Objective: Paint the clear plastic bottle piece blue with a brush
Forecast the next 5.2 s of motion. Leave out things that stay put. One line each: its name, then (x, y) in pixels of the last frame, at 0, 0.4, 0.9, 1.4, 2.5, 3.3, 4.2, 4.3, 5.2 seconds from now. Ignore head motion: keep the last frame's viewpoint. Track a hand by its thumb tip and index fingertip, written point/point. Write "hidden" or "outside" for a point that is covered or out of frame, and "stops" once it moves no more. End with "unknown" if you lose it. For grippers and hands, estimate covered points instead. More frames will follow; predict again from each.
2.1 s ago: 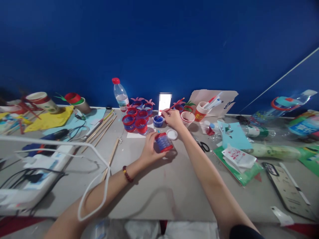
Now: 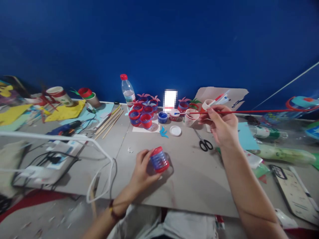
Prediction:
plastic bottle piece with red rims and blue paint: (159, 160) (174, 132) (165, 134) stops
long red paintbrush: (227, 112) (233, 114) (216, 114) (205, 117) stops
left hand: (158, 176)/(152, 152) (174, 148)/(171, 122) (167, 142)/(162, 125) (168, 143)/(163, 127) (168, 143)/(162, 127) (169, 146)/(163, 129) (169, 144)/(163, 128) stops
right hand: (209, 109)/(210, 111) (214, 107)/(210, 110) (194, 116)/(193, 119) (181, 122)/(182, 126) (181, 121)/(182, 125) (180, 122)/(181, 126) (180, 123)/(181, 128) (181, 122)/(182, 127) (183, 121)/(183, 127)

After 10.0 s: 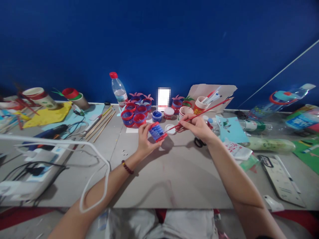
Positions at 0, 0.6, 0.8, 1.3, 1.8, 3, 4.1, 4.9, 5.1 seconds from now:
long red paintbrush: (198, 115) (201, 114) (203, 113) (199, 121) (203, 118) (199, 121) (209, 115) (202, 120) (201, 120)
right hand: (180, 121)/(181, 124) (179, 122)/(182, 125) (182, 119)/(183, 123) (174, 127)/(174, 130) (178, 124)/(179, 127) (174, 128)/(174, 131) (182, 120)/(182, 123) (177, 129)/(177, 132) (177, 128)/(178, 131)

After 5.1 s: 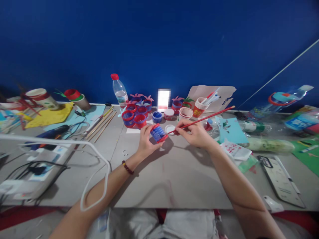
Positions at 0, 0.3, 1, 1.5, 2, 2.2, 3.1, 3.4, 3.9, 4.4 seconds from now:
long red paintbrush: (200, 120) (200, 119) (198, 120) (199, 118) (195, 117) (197, 116) (198, 116) (195, 118) (197, 117) (194, 120)
right hand: (177, 129)/(177, 132) (179, 126)/(180, 129) (176, 129)/(177, 133) (175, 126)/(175, 129) (172, 125)/(175, 132) (175, 123)/(178, 129) (176, 122)/(178, 129) (173, 125)/(174, 130) (177, 122)/(178, 128) (172, 125)/(173, 131)

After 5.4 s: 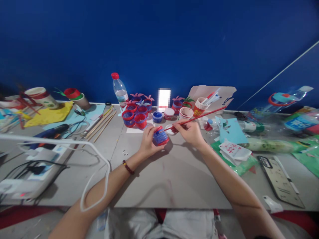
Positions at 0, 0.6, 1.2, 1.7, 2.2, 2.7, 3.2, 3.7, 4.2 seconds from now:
long red paintbrush: (194, 119) (198, 116) (206, 112) (201, 114) (204, 112) (200, 115) (204, 112) (202, 114) (205, 112)
right hand: (172, 124)/(173, 128) (177, 119)/(179, 125) (186, 115)/(185, 120) (180, 118)/(180, 123) (183, 116)/(183, 122) (179, 119)/(180, 123) (185, 115)/(184, 121) (181, 118)/(181, 122) (185, 115)/(184, 121)

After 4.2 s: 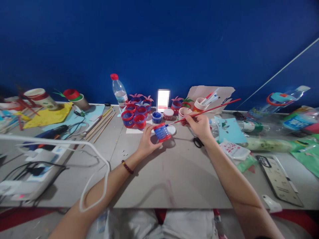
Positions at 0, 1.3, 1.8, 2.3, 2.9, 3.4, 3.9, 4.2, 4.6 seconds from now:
right hand: (184, 115)/(183, 121) (180, 121)/(180, 123) (185, 120)/(183, 122) (183, 116)/(183, 120) (184, 115)/(184, 120) (181, 117)/(181, 121) (185, 114)/(184, 118) (181, 116)/(181, 121) (184, 114)/(184, 120)

